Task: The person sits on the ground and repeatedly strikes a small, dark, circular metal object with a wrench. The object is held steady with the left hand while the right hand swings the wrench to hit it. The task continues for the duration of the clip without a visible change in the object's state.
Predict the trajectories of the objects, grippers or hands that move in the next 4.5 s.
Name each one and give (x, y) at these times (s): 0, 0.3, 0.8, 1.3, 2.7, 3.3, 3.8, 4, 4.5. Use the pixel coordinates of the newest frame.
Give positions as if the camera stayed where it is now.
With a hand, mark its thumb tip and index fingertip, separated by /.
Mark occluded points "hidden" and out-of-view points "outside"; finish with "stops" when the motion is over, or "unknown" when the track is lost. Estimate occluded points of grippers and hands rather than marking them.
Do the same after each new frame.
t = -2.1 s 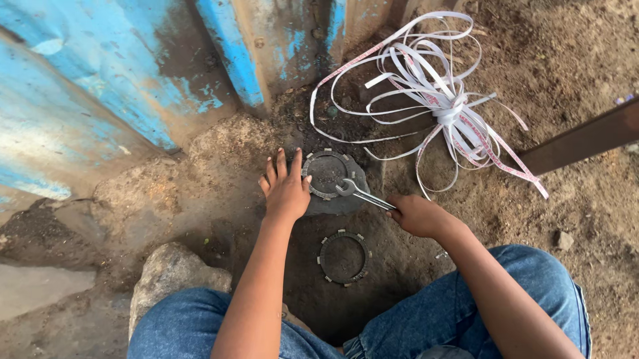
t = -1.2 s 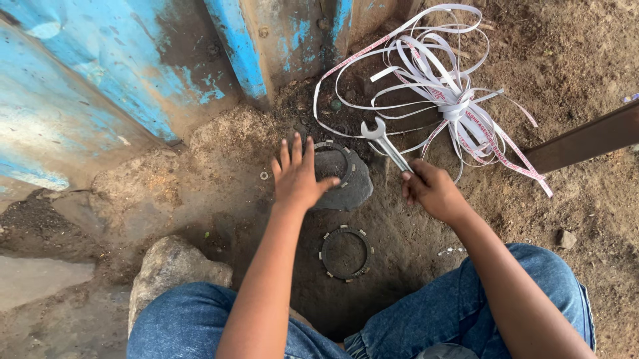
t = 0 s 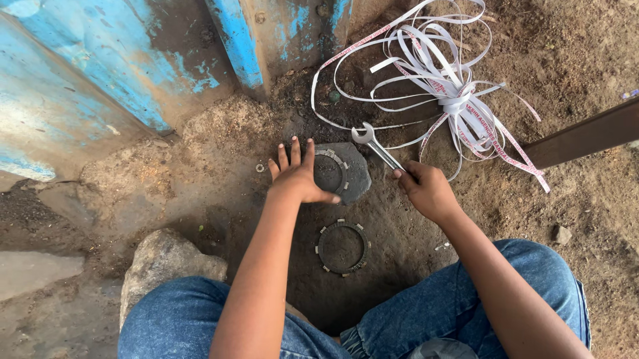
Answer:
silver open-end wrench: (381, 152) (375, 148) (374, 145) (391, 133) (380, 144) (361, 151) (367, 156) (355, 158) (373, 152)
dark toothed metal ring: (323, 173) (323, 170) (318, 167) (319, 164) stops
left hand: (333, 205)/(309, 139) (333, 203)/(313, 134) (327, 201)/(312, 132) (323, 196)/(316, 135) (325, 185)/(301, 136) stops
right hand: (395, 175)/(398, 179) (398, 165)/(396, 166) (395, 164)/(399, 160) (404, 156)/(409, 159) (382, 169)/(393, 178) (372, 172)/(383, 179) (376, 168)/(381, 181) (368, 178)/(382, 185) (376, 169)/(384, 183)

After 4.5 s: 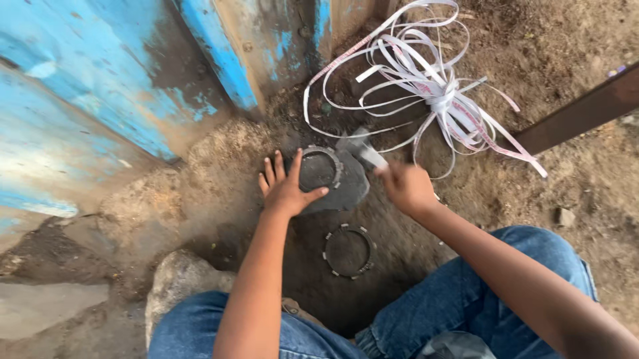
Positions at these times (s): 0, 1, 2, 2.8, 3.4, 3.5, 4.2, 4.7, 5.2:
silver open-end wrench: (370, 156) (366, 164) (352, 179) (352, 167) (355, 187) (354, 162) (356, 167) (354, 183) (361, 174)
right hand: (374, 172)/(385, 184) (385, 174)/(386, 167) (363, 182)/(374, 182) (360, 181)/(374, 178) (364, 187)/(377, 184) (362, 180)/(375, 180) (359, 181)/(373, 185) (365, 179)/(379, 182) (370, 183)/(388, 184)

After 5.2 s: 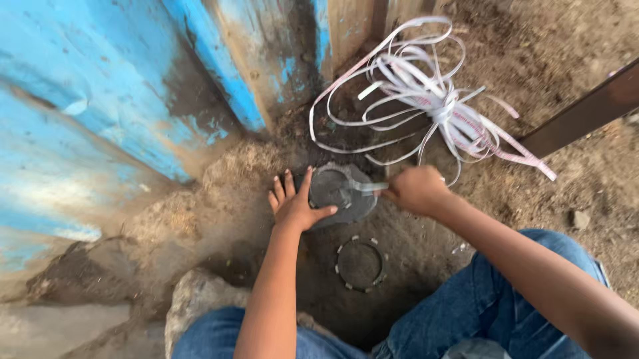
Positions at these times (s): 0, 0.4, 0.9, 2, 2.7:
silver open-end wrench: (368, 186) (375, 158) (360, 190) (377, 194) (367, 156)
left hand: (336, 212)/(309, 167) (336, 213)/(308, 168) (338, 214)/(310, 170) (330, 230)/(304, 214) (368, 175)/(364, 186)
right hand: (378, 195)/(396, 196) (373, 183)/(386, 182) (368, 193)/(382, 195) (376, 205)/(390, 192) (425, 172)/(386, 184)

